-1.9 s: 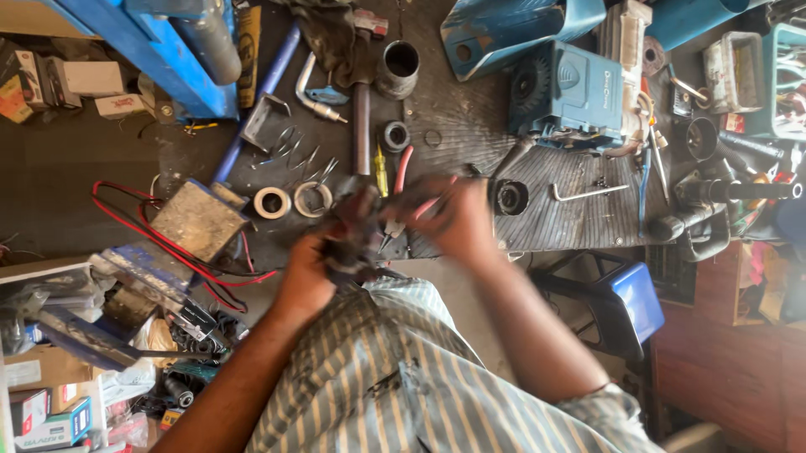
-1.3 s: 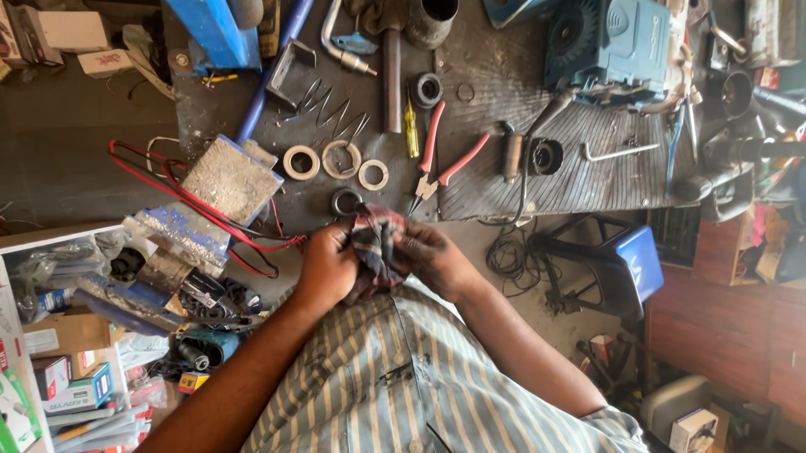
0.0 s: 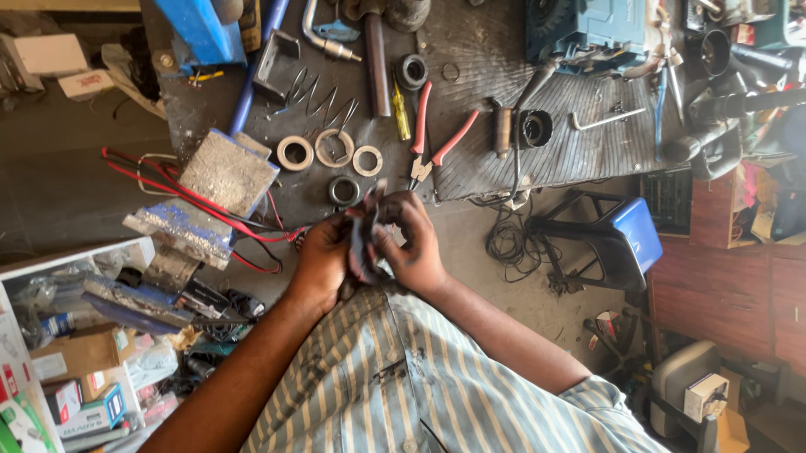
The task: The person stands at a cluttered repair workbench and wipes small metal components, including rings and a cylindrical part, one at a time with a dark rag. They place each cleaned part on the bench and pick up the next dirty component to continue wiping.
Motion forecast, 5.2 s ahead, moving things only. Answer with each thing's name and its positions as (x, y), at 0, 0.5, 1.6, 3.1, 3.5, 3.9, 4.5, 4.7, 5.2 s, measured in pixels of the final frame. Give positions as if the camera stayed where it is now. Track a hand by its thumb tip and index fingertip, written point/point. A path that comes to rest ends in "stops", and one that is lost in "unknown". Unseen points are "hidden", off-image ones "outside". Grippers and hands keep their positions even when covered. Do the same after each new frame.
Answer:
dark checked rag: (364, 242) (362, 238) (375, 206) (366, 239) (378, 261) (370, 279) (422, 190) (428, 199) (419, 211)
left hand: (378, 205)/(387, 189) (369, 222)/(373, 196) (367, 146)/(393, 164) (314, 253)/(334, 233) (365, 235)/(381, 214) (351, 257)/(360, 225) (422, 197)/(419, 176) (413, 197)/(415, 178) (403, 196)/(403, 177)
right hand: (370, 223)/(372, 207) (365, 205)/(360, 215) (392, 160)/(380, 152) (424, 217)/(403, 185) (466, 105)/(473, 85) (465, 95)/(468, 74) (428, 160)/(417, 159) (441, 183)/(432, 189) (444, 186)/(420, 175)

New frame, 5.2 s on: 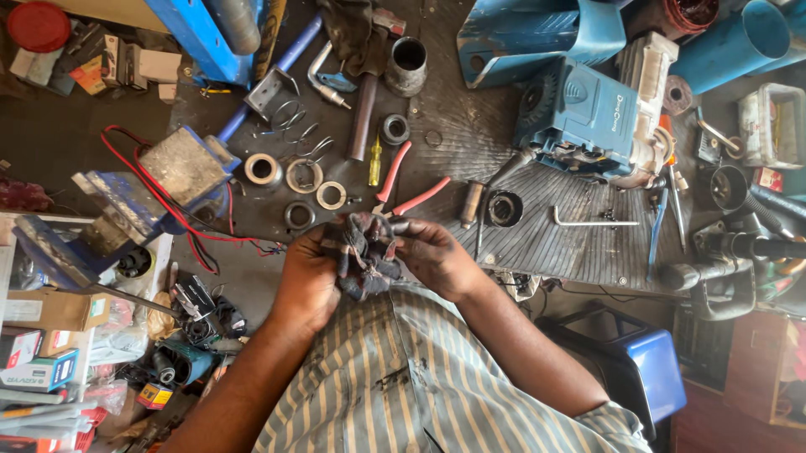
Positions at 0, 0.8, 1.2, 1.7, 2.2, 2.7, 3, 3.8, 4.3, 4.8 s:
dark checked rag: (368, 255) (315, 270) (319, 261) (320, 254) (316, 264) (304, 260) (312, 253) (309, 257) (317, 266) (305, 250)
small cylindrical metal part: hidden hidden hidden (330, 237) (346, 238) hidden hidden hidden hidden hidden
left hand: (360, 238)/(362, 219) (332, 264)/(341, 252) (322, 246)/(335, 227) (326, 250)/(341, 234) (332, 253)/(335, 235) (323, 247)/(326, 232) (325, 228)/(336, 222) (323, 236)/(330, 237) (328, 253)/(335, 254) (319, 229)/(325, 230)
right hand: (396, 238)/(377, 221) (325, 243)/(333, 243) (377, 226)/(356, 224) (334, 235)/(337, 223) (347, 232)/(337, 234) (323, 244)/(324, 237) (341, 222)/(336, 224) (326, 236)/(322, 223) (343, 226)/(336, 225) (326, 239)/(328, 228)

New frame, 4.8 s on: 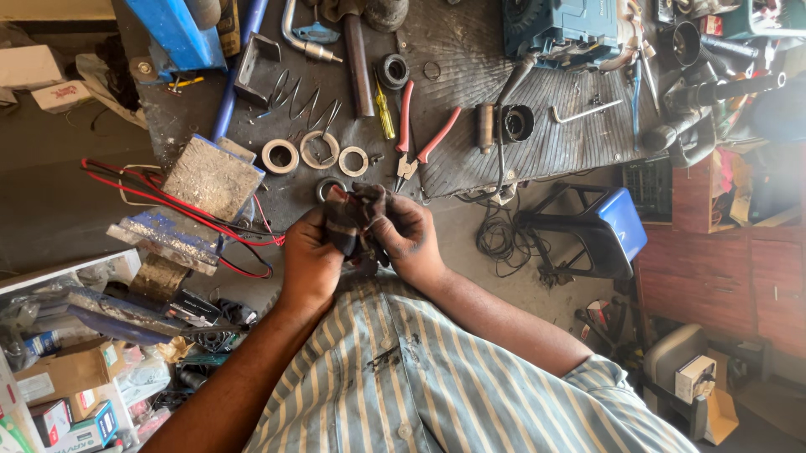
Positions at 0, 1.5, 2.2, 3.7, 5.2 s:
dark checked rag: (350, 224) (357, 220) (394, 178) (378, 210) (435, 188)
left hand: (361, 199)/(367, 198) (367, 234)/(365, 215) (380, 191)/(371, 183) (389, 166)/(393, 173) (412, 180)/(427, 161)
right hand: (365, 207)/(358, 195) (385, 226)/(377, 185) (420, 185)/(411, 196) (415, 87)/(413, 60) (492, 144)/(465, 147)

